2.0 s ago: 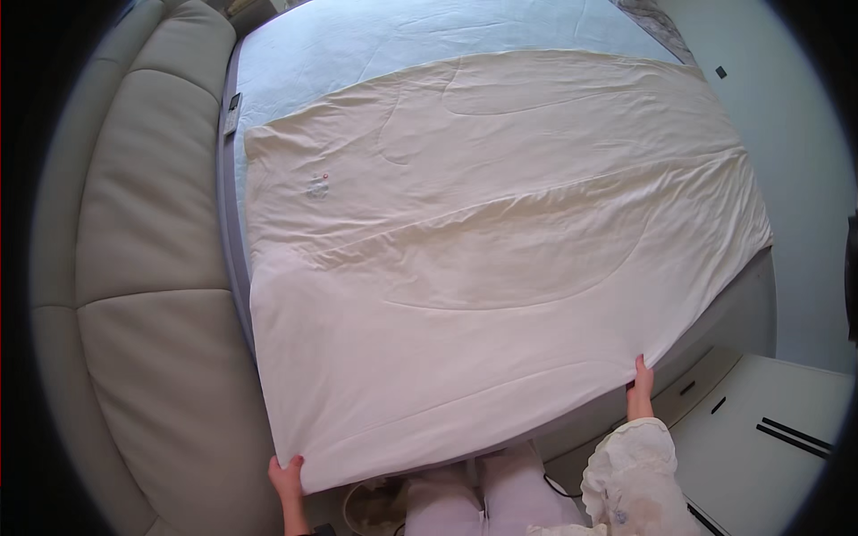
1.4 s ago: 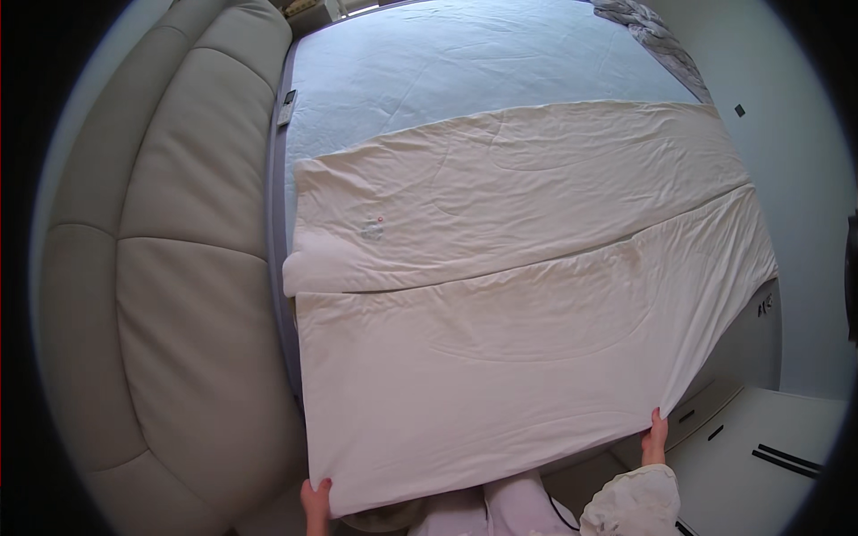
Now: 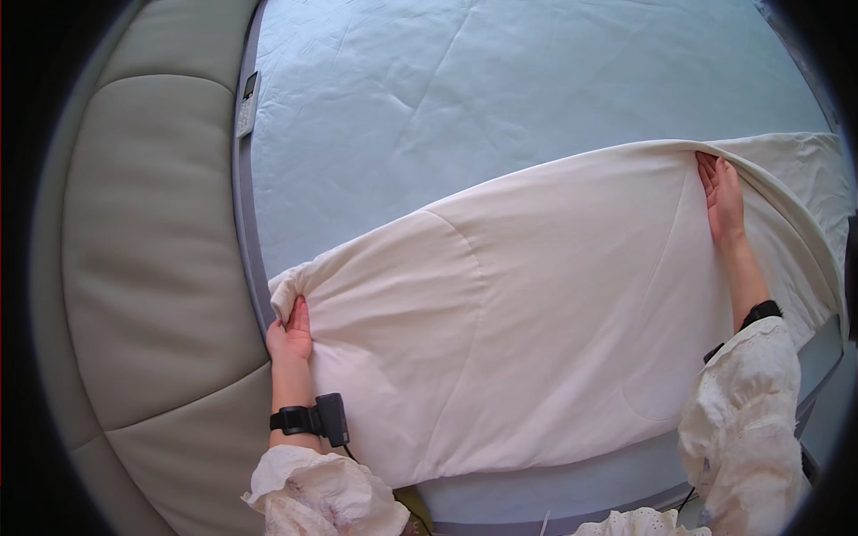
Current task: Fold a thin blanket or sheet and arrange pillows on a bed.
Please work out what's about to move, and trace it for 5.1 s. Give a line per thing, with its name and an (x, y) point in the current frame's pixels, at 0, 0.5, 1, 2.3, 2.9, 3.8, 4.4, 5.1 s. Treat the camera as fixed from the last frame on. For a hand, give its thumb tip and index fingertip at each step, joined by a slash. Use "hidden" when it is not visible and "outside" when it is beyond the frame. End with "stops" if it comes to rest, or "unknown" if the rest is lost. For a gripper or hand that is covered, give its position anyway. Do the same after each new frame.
cream thin blanket: (536, 315) (541, 311) (555, 334) (555, 334) (555, 334) (555, 334) (555, 334) (840, 255)
left hand: (270, 313)/(284, 301) (340, 277)/(307, 256) (480, 305)/(460, 269) (484, 298)/(463, 263) (481, 425)/(465, 398) (713, 472)/(708, 455) (841, 347)/(843, 328) (821, 339)/(806, 344)
right hand: (726, 161)/(715, 153) (686, 191)/(686, 163) (566, 312)/(577, 284) (663, 320)/(659, 319) (743, 503)/(741, 506) (772, 484)/(773, 481) (805, 446)/(811, 436) (828, 350)/(834, 334)

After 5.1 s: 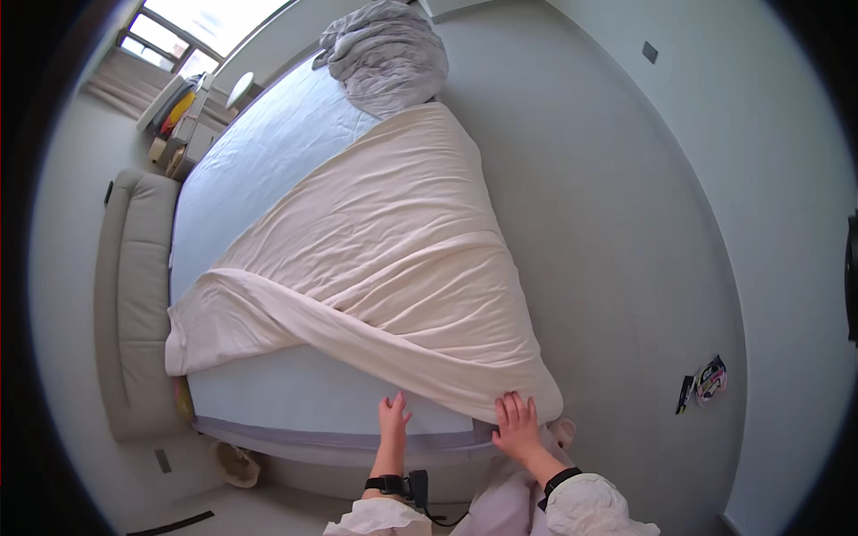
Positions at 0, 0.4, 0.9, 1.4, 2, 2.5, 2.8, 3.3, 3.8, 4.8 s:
cream thin blanket: (375, 275) (352, 253) (339, 183) (330, 204) (312, 164) (313, 230) (291, 242) (277, 274) (272, 320) (238, 334)
left hand: (398, 397)/(385, 399) (396, 361)/(385, 363) (393, 138)/(386, 151) (314, 208)/(299, 222) (239, 214)/(248, 217) (318, 199)/(315, 208) (370, 320)/(388, 337) (396, 318)/(403, 334) (370, 382)/(351, 400) (340, 309)/(326, 331)
right hand: (499, 429)/(498, 403) (526, 382)/(512, 376) (539, 113)/(527, 111) (541, 146)/(520, 158) (508, 105)/(498, 111) (480, 120)/(476, 123) (405, 115)/(406, 117) (390, 181)/(395, 186) (430, 254)/(435, 256) (227, 277)/(221, 281)

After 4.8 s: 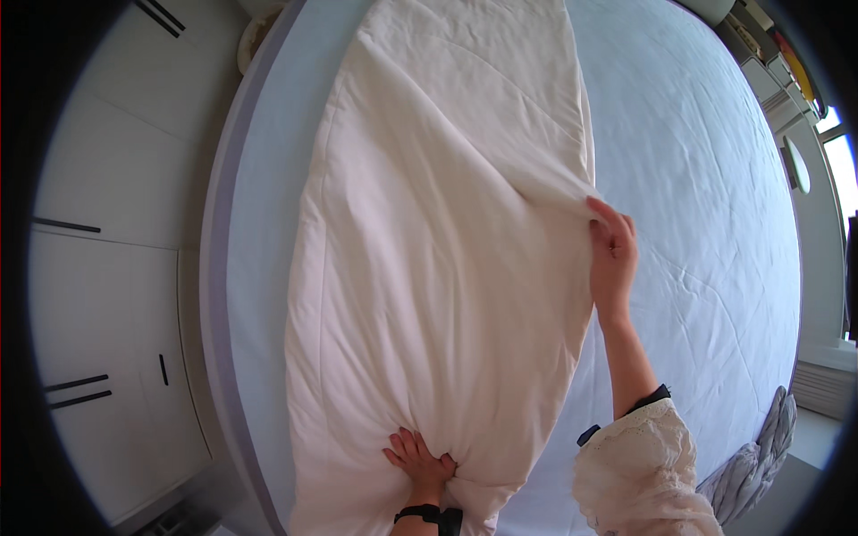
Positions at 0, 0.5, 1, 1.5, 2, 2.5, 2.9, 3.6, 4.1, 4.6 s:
cream thin blanket: (436, 228) (457, 223) (439, 325) (395, 481) (407, 502) (410, 478) (410, 485) (423, 468) (420, 443) (419, 458)
left hand: (443, 452)/(414, 431) (445, 443)/(414, 424) (433, 457)/(410, 430) outside outside outside outside (306, 530)/(295, 515) outside/(313, 528) outside
right hand: (595, 228)/(592, 202) (547, 366)/(595, 323) (527, 497)/(558, 457) outside outside outside outside outside outside outside

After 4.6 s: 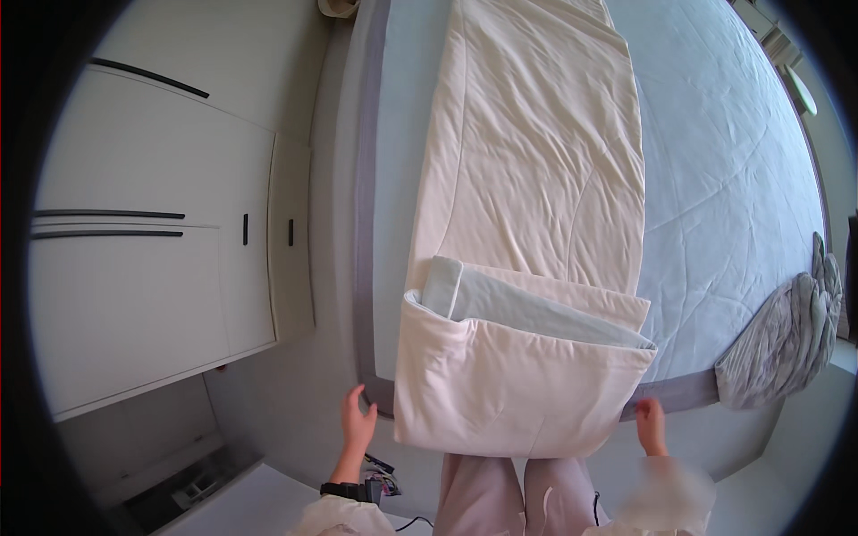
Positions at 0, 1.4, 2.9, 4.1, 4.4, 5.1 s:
cream thin blanket: (530, 234) (528, 260) (520, 247) (521, 251) (522, 250) (530, 204)
left hand: (376, 407)/(360, 386) (432, 297)/(436, 299) (398, 310)/(382, 298) (430, 287)/(416, 268) (428, 300)/(413, 286) (425, 211)/(432, 180)
right hand: (633, 415)/(638, 407) (641, 367)/(646, 356) (615, 314)/(622, 301) (634, 310)/(649, 306) (632, 312)/(635, 304) (644, 249)/(645, 228)

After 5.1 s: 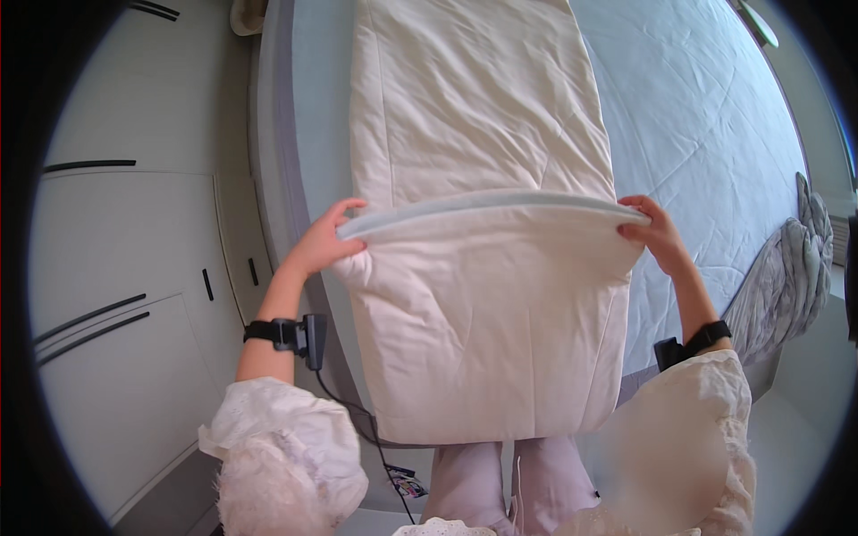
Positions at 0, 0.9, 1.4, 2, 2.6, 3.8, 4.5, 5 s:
cream thin blanket: (483, 208) (484, 240) (477, 146) (550, 135) (559, 103) (535, 56) stops
left hand: (365, 247)/(365, 208) (365, 212)/(346, 204) (419, 411)/(403, 389) (598, 427)/(588, 415) (362, 498)/(366, 491) (145, 290)/(149, 286) (190, 50)/(194, 50) outside
right hand: (621, 237)/(620, 211) (611, 311)/(616, 310) (578, 396)/(586, 370) (724, 347)/(738, 325) (560, 432)/(578, 408) (266, 274)/(275, 257) (391, 278)/(396, 289) outside

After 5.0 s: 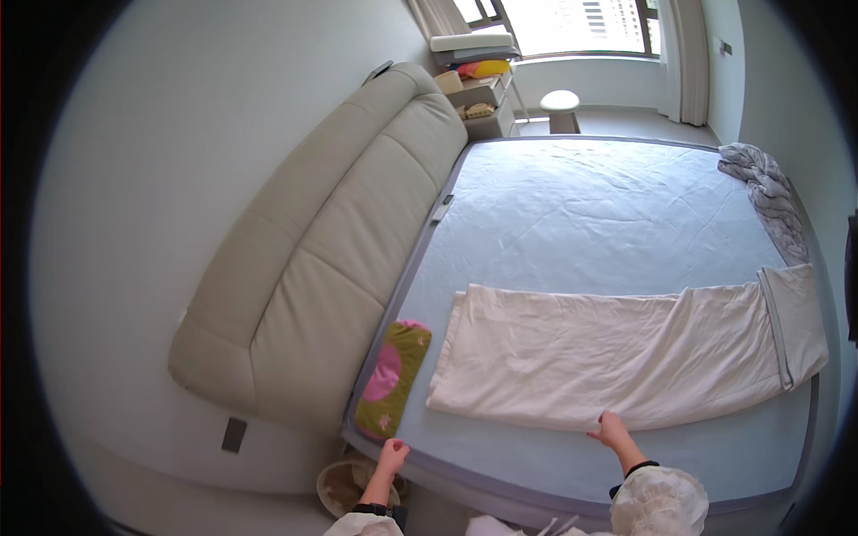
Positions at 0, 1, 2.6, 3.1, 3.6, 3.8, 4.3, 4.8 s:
cream thin blanket: (637, 355) (637, 355) (583, 392) (589, 403) (585, 397) (567, 390) (574, 378) (651, 370)
green and pink pillow: (391, 378) (378, 348) (381, 342) stops
left hand: (410, 444)/(404, 441) (386, 376)/(398, 364) (458, 334)/(454, 333) (420, 343)/(418, 339) (397, 364)/(403, 353) (365, 355)/(373, 344) (352, 359)/(359, 345) (614, 359)/(591, 328)
right hand: (590, 434)/(602, 420) (554, 433)/(563, 420) (557, 435)/(578, 440) (522, 442)/(528, 446) (493, 436)/(499, 438) (465, 433)/(467, 434) (458, 451)/(453, 455) (635, 406)/(617, 399)

